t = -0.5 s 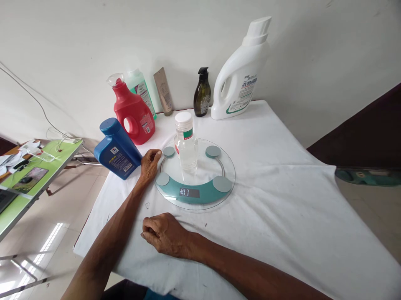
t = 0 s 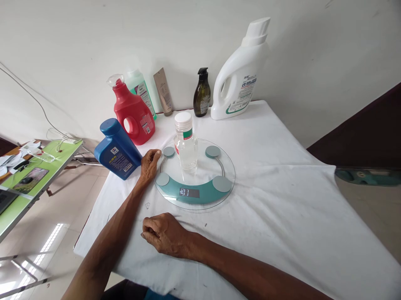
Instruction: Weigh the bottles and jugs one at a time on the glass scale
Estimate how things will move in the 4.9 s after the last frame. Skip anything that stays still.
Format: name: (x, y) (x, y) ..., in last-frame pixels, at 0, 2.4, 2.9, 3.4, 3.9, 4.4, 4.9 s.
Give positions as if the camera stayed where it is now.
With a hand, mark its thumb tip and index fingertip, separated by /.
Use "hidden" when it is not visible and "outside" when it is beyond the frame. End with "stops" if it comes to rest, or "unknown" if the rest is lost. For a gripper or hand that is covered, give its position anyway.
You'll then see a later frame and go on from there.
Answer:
small clear bottle with white cap: (187, 146) (206, 99) stops
beige squeeze tube: (164, 92) (164, 92) (164, 92) (159, 91) (187, 132) stops
left hand: (159, 151)/(161, 154) (210, 109)/(197, 107) (173, 103)/(166, 102) (179, 108)/(174, 108) (200, 154)/(193, 148) (157, 147)/(160, 146) (150, 153)/(157, 157)

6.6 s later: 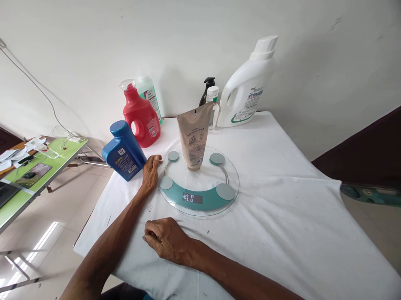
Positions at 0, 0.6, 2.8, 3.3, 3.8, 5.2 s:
beige squeeze tube: (194, 137) (194, 137) (195, 102) (194, 100) stops
blue oil bottle: (124, 152) (124, 152) (124, 152) (124, 152) (124, 152) (191, 147)
left hand: (157, 155)/(161, 159) (175, 157)/(168, 149) (202, 113)/(194, 107) (201, 114)/(191, 109) (196, 130)/(189, 119) (195, 144)/(178, 141)

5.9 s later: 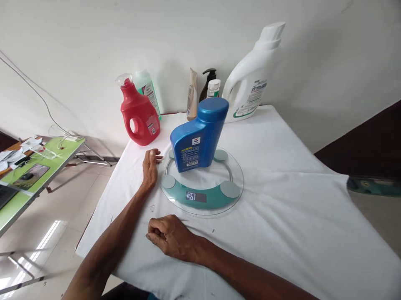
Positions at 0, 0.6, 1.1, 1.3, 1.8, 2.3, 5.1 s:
left hand: (151, 151)/(160, 154) (157, 151)/(164, 157) (158, 151)/(164, 157) (158, 151)/(164, 157) (158, 151)/(164, 157) (159, 151)/(164, 157) (239, 117)/(221, 104)
right hand: (150, 238)/(158, 238) (152, 240)/(159, 240) (152, 240)/(159, 241) (152, 240)/(159, 241) (152, 239)/(159, 241) (151, 240)/(158, 243) (145, 251)/(148, 253)

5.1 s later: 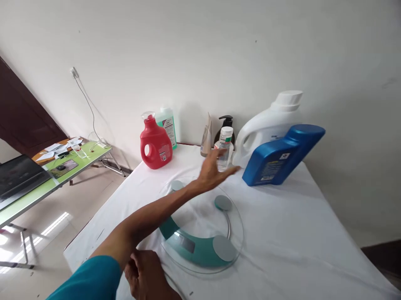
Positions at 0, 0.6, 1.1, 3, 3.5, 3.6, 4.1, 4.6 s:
red detergent jug: (155, 144) (157, 143) (146, 145) (192, 176) stops
left hand: (244, 169)/(229, 151) (156, 142)/(149, 150) (142, 146)/(129, 158) (159, 172)/(157, 186) (163, 175)/(160, 186) (163, 176)/(161, 185) (164, 180)/(162, 186) (165, 181)/(161, 186)
right hand: (118, 274)/(120, 278) (126, 270)/(127, 270) (124, 264)/(125, 267) (125, 263)/(131, 267) stops

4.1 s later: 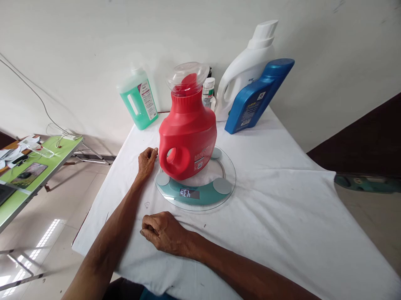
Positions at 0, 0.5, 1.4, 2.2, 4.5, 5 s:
left hand: (157, 151)/(156, 158) (157, 152)/(155, 158) (157, 151)/(156, 157) (127, 135)/(143, 141) (142, 100)/(121, 101) (139, 92)/(136, 104)

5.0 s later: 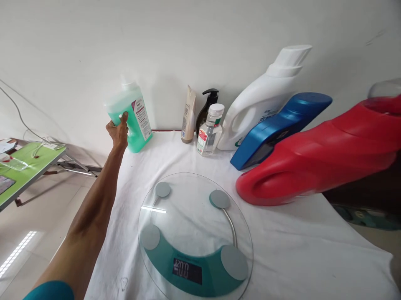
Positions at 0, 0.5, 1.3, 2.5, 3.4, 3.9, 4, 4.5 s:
translucent jug of green liquid: (131, 117) (111, 140) (188, 186) (191, 173) stops
left hand: (126, 110)/(121, 124) (109, 138)/(90, 162) (188, 223)/(152, 229) (137, 185)/(132, 202) stops

